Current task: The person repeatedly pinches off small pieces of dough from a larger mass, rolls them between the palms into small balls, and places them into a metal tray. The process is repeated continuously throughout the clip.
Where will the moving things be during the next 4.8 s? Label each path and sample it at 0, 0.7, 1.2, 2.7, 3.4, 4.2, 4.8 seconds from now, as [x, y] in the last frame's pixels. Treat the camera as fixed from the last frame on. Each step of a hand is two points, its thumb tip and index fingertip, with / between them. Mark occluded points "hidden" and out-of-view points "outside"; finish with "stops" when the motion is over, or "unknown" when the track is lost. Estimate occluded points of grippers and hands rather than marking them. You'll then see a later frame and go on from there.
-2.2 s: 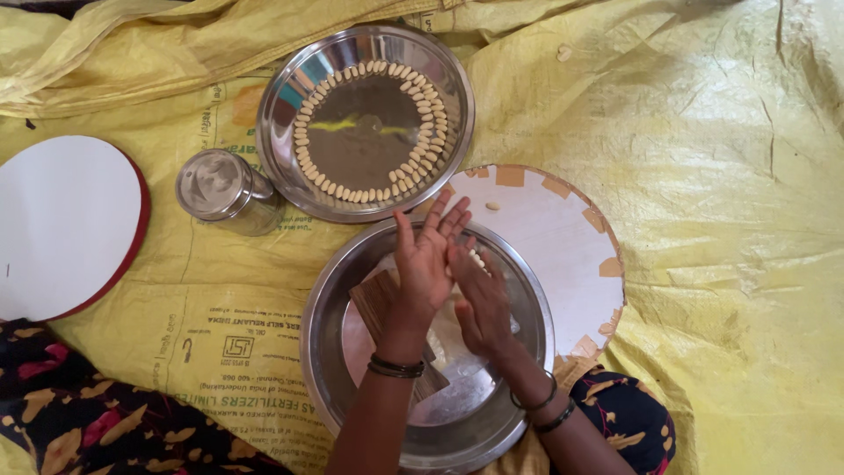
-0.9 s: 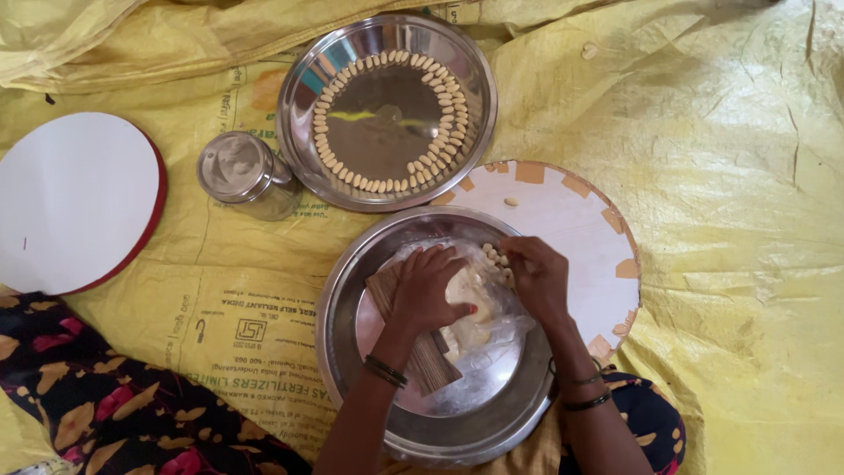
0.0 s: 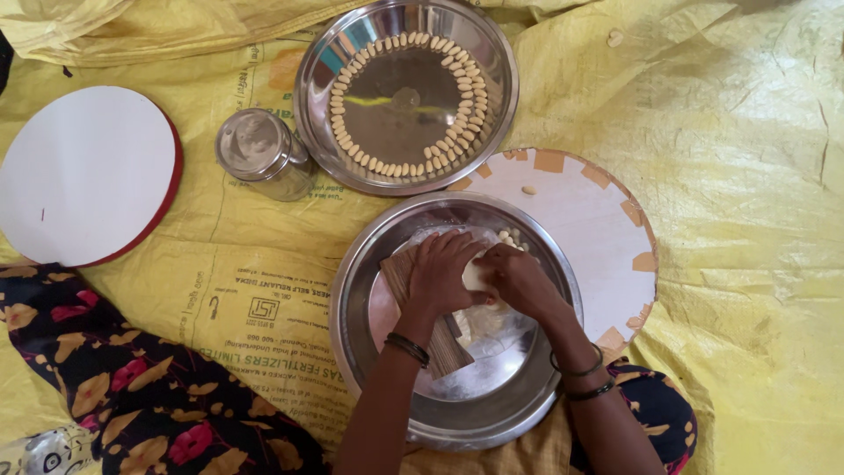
left hand: [491, 302]/[482, 243] [488, 299]/[481, 243] [489, 299]/[480, 245] [491, 298]/[480, 243] [495, 299]/[482, 244] [508, 244]/[505, 230] [505, 236]/[505, 223]
right hand: [489, 280]/[480, 263] [476, 288]/[474, 274] [486, 276]/[480, 265] [488, 277]/[480, 265] [525, 234]/[520, 227] [519, 232]/[516, 220] [510, 239]/[509, 226]

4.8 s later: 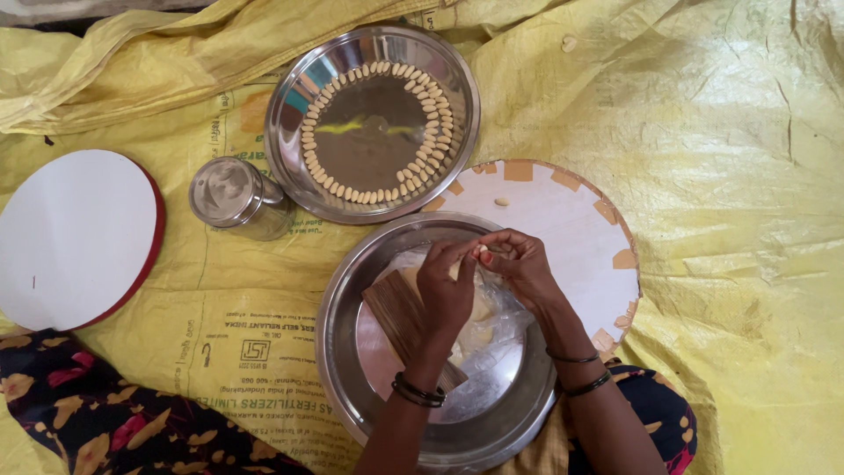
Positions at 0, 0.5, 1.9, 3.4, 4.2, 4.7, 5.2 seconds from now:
left hand: [476, 254]/[474, 241] [478, 260]/[476, 244] [399, 220]/[450, 195] [406, 217]/[464, 193] stops
right hand: [485, 254]/[483, 242] [491, 250]/[484, 247] [452, 302]/[448, 261] [473, 312]/[449, 267] [470, 310]/[467, 261] [468, 324]/[453, 273] [471, 301]/[472, 251]

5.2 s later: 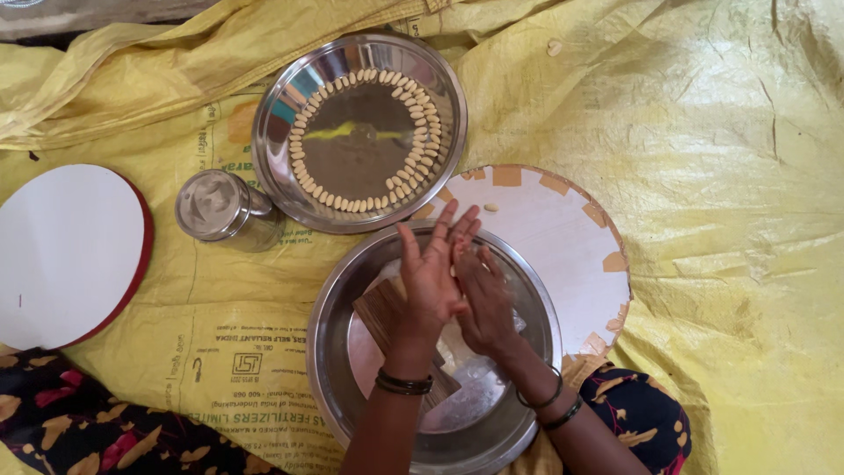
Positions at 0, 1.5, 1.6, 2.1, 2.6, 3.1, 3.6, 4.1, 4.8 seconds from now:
left hand: [394, 226]/[456, 201] [436, 295]/[397, 265] [437, 299]/[394, 271] [468, 301]/[465, 291] [465, 321]/[452, 284] [466, 321]/[450, 271] [455, 323]/[449, 269] [469, 322]/[457, 274] [471, 319]/[457, 273]
right hand: [459, 307]/[460, 256] [496, 252]/[495, 239] [498, 255]/[490, 241] [497, 260]/[487, 247] [467, 299]/[461, 290] [487, 297]/[475, 287] [454, 302]/[453, 296] [466, 313]/[460, 295] [469, 303]/[457, 289]

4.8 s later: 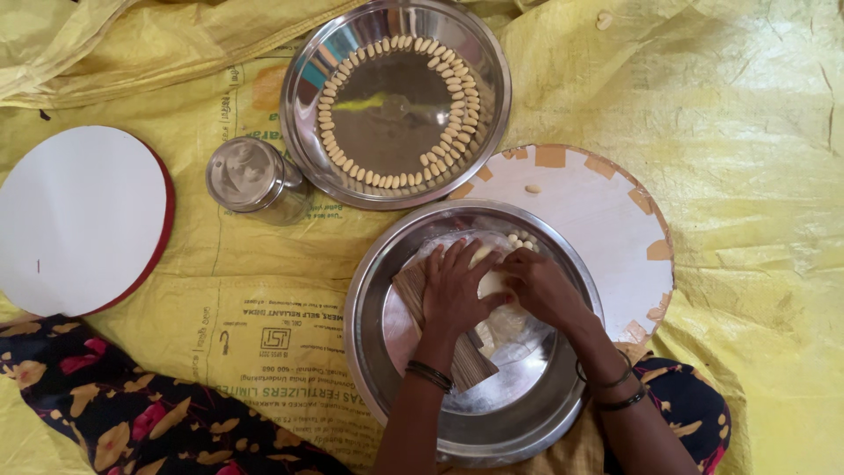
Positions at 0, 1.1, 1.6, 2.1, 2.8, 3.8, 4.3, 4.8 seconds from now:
small dough ball: hidden [521, 236] [525, 234] [523, 237] hidden [475, 250] hidden hidden
left hand: [509, 298]/[496, 251] [515, 298]/[499, 251] [514, 297]/[497, 251] [514, 297]/[498, 250] [424, 221]/[473, 189] [419, 208]/[478, 176] [423, 206]/[488, 178] [431, 211]/[494, 183]
right hand: [509, 283]/[496, 267] [524, 237]/[517, 227] [526, 234]/[521, 224] [523, 238]/[517, 227] [485, 296]/[472, 251] [487, 297]/[482, 249] [485, 315]/[469, 262] [498, 302]/[492, 247]

